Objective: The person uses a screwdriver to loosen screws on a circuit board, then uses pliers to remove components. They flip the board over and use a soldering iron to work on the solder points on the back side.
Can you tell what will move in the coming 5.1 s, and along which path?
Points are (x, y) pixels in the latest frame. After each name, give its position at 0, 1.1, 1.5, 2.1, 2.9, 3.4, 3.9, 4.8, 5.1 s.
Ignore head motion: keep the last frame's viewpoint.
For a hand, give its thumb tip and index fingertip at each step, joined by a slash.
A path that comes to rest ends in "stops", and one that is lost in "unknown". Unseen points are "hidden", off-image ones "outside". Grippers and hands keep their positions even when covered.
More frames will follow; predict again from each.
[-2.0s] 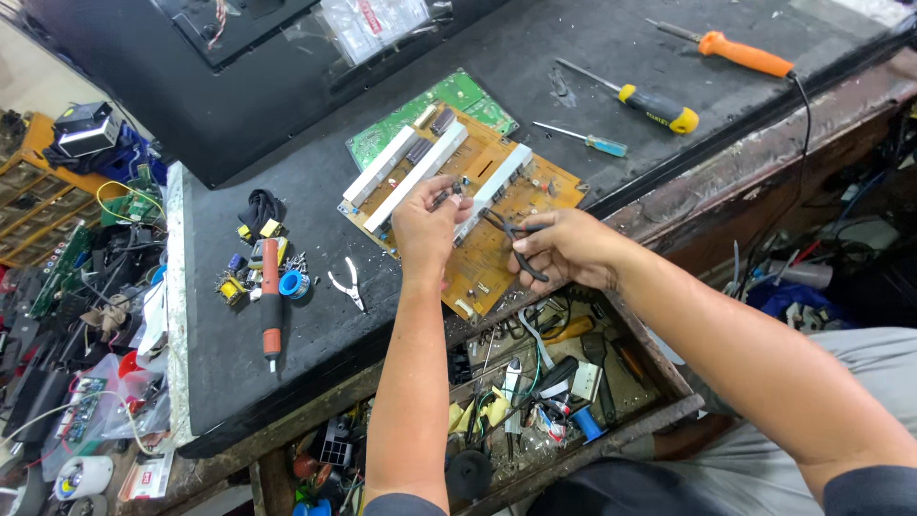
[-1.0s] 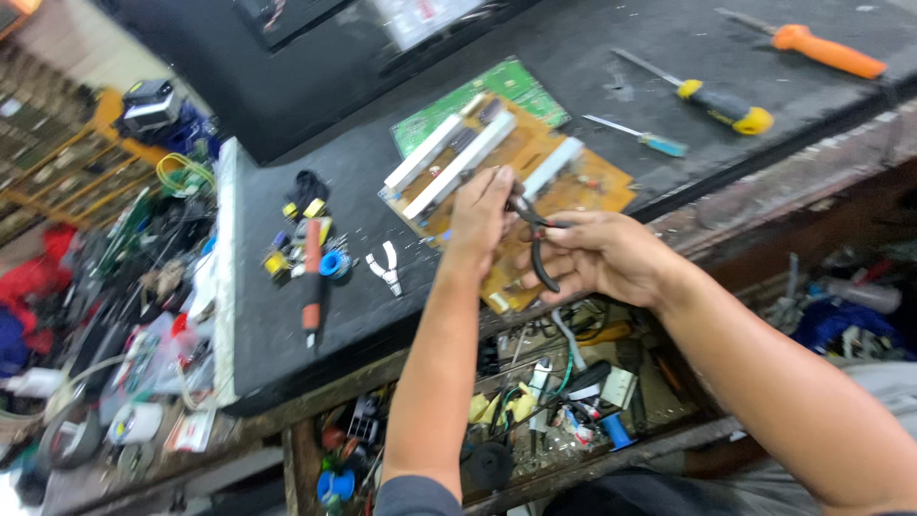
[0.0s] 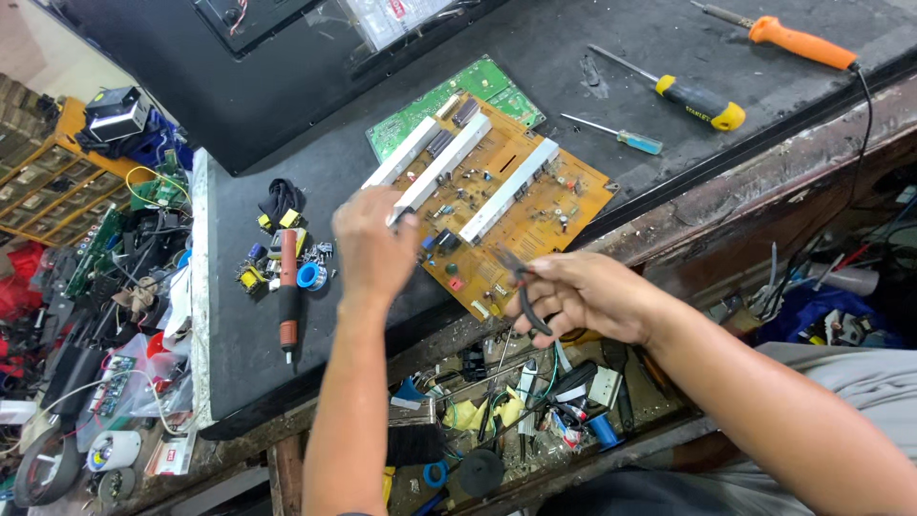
black-handled needle-nose pliers: (524, 280) (511, 268) (520, 259) (564, 204) (545, 212) (533, 209) (534, 211) (549, 215) (565, 209)
left hand: (406, 218)/(403, 198) (473, 252)/(472, 221) (482, 228)/(479, 199) (485, 177)/(495, 175) (488, 183)/(496, 179) (491, 182)/(498, 179) (490, 184)/(496, 180) stops
right hand: (540, 262)/(511, 284) (514, 277)/(498, 272) (523, 275)/(510, 266) (565, 226)/(572, 207) (554, 239)/(572, 213) (541, 235)/(557, 218) (551, 238)/(556, 219) (554, 233)/(563, 210) (568, 227)/(579, 202)

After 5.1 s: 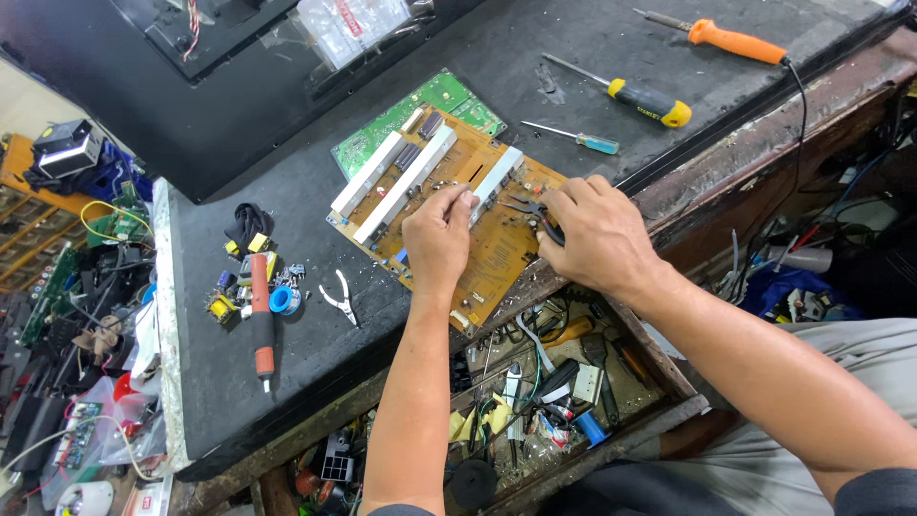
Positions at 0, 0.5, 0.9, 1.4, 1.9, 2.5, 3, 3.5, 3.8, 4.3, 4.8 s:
black-handled needle-nose pliers: (536, 212) (520, 209) (520, 210) (526, 210) (544, 192) (526, 194) (532, 190) (549, 184) stops
right hand: (541, 229)/(549, 204) (528, 229)/(535, 202) (523, 230)/(534, 210) (524, 224)/(539, 205) (546, 211)/(558, 187) (533, 211)/(545, 195) (534, 211)/(547, 196) (552, 201)/(560, 177) (545, 202)/(554, 180) (543, 202)/(556, 182) (551, 201)/(559, 179)

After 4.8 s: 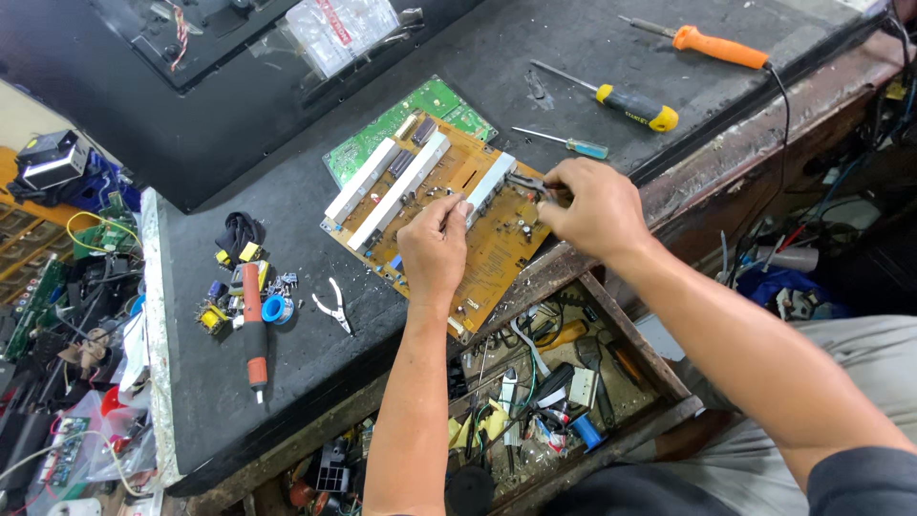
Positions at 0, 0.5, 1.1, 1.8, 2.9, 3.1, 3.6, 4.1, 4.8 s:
brown circuit board with heat sinks and green underside: (446, 222) (447, 220) (449, 222) (448, 145) (494, 207) (493, 216) (484, 229) stops
black-handled needle-nose pliers: (536, 185) (551, 131) (576, 125) stops
orange soldering iron: (704, 44) (704, 44) (704, 44) (704, 44) (704, 44) (710, 49) (848, 76) (622, 242) (598, 257)
yellow and black screwdriver: (615, 97) (612, 97) (654, 53) stops
left hand: (460, 202)/(464, 194) (423, 229)/(418, 221) (312, 282)/(294, 270) (448, 187)/(427, 169) (479, 283)/(476, 259) (480, 290)/(477, 269) (478, 296)/(478, 275) (473, 289)/(484, 262) (481, 286)/(489, 267)
right hand: (543, 204)/(550, 182) (553, 152)/(568, 124) (571, 165)/(574, 144) (504, 251)/(513, 234) (758, 53)/(747, 24) (740, 66)/(748, 55) (860, 66)/(828, 35) (663, 253)/(638, 218) (586, 259)/(588, 248)

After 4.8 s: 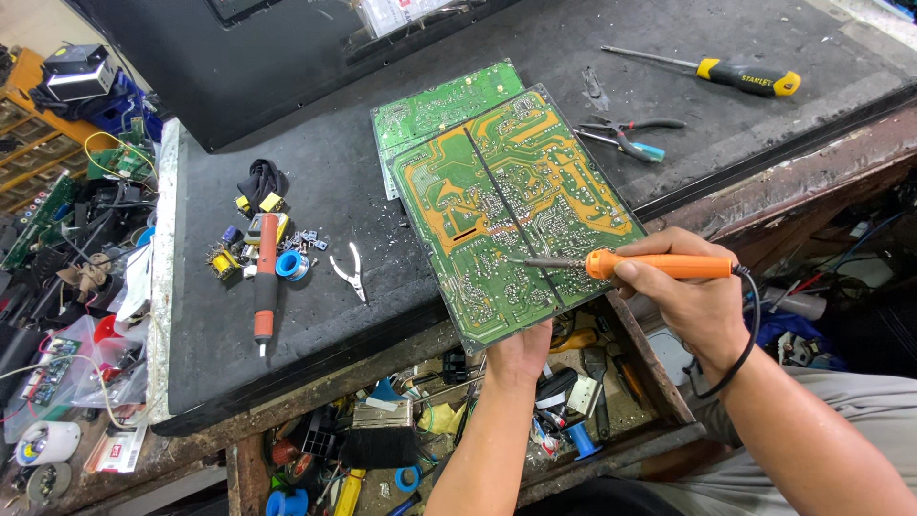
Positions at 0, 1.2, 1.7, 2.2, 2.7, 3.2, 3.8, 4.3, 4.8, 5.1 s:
orange soldering iron: (633, 265) (624, 254) (624, 258) (625, 262) (618, 255) (614, 254) (620, 251) (619, 259) stops
left hand: (503, 275)/(514, 257) (498, 275)/(513, 255) (501, 275)/(512, 257) (481, 293)/(502, 267) (489, 284)/(500, 269) (493, 283)/(507, 268) (495, 279)/(511, 264) (489, 275)/(509, 254) (488, 276)/(512, 256) (484, 286)/(501, 265)
right hand: (621, 265)/(623, 255) (613, 250)/(616, 258) (610, 252)/(616, 260) (613, 259)/(611, 252) (607, 248)/(604, 238) (603, 246)/(602, 238) (607, 247)/(608, 250) (604, 256)/(608, 259) (603, 264)/(604, 262) (616, 260)/(608, 250)

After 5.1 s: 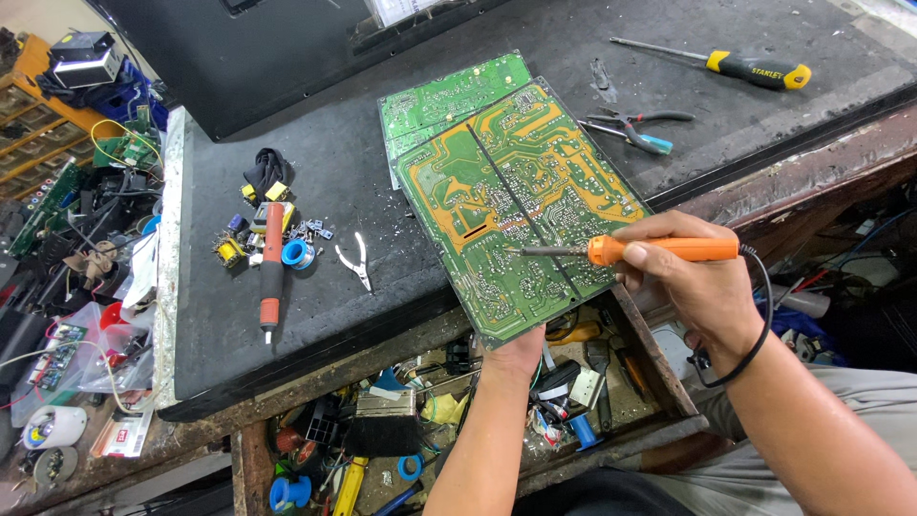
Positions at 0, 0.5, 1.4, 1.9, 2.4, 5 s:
orange soldering iron: (633, 251) (616, 265) (613, 263) (611, 264) (610, 257) (809, 221)
left hand: (490, 277)/(508, 258) (483, 299)/(498, 277) (485, 299)/(497, 278) (489, 301)/(500, 281) (489, 298)/(498, 279) (340, 220)/(334, 204)
right hand: (625, 251)/(617, 242) (608, 269)/(606, 251) (605, 267)/(604, 251) (602, 265)/(599, 248) (603, 262)/(600, 244) (824, 235)/(800, 233)

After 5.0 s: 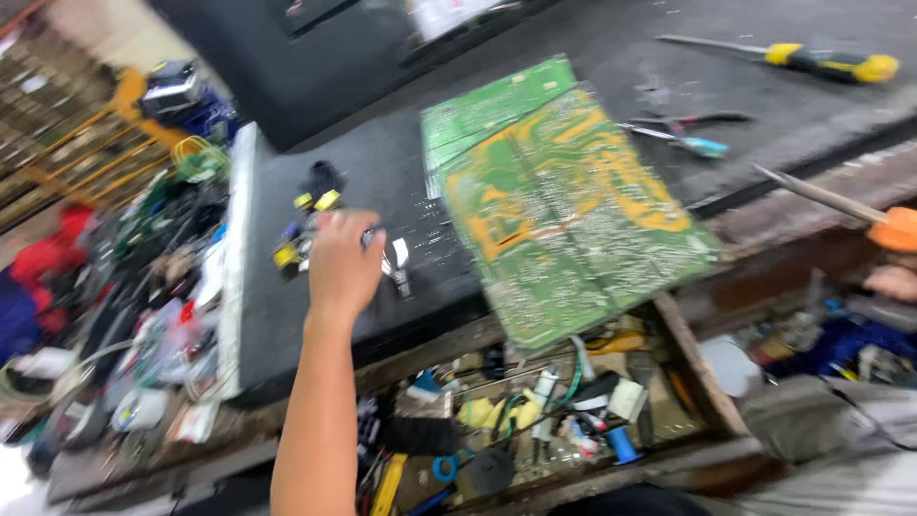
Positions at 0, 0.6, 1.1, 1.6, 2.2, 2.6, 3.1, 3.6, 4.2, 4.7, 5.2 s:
brown circuit board with heat sinks and green underside: (570, 218) (556, 226) (540, 152) (538, 133) (549, 121) (553, 122) (567, 143) (535, 198) (550, 199) (569, 214) (574, 215)
orange soldering iron: (891, 228) (654, 279) (826, 127) (753, 114) (738, 124) (740, 129) (743, 181) (728, 251) (670, 229) (683, 265) (676, 317)
left hand: (382, 235)/(376, 220) (436, 179)/(423, 166) (373, 152)/(326, 106) (452, 165)/(357, 123) (494, 189)/(428, 151) (479, 189)/(436, 163) (475, 188)/(443, 162) (506, 206)/(488, 169) (498, 245)/(500, 212) (544, 305)/(555, 289) (536, 294)/(543, 277)
right hand: (910, 244)/(880, 241) (649, 315)/(624, 298) (746, 181)/(772, 157) (695, 153)/(726, 121) (690, 159)/(719, 111) (694, 167)/(721, 121) (693, 220)/(715, 161) (690, 292)/(696, 256) (672, 278)/(640, 259) (694, 292)/(661, 288) (668, 328)/(673, 303)

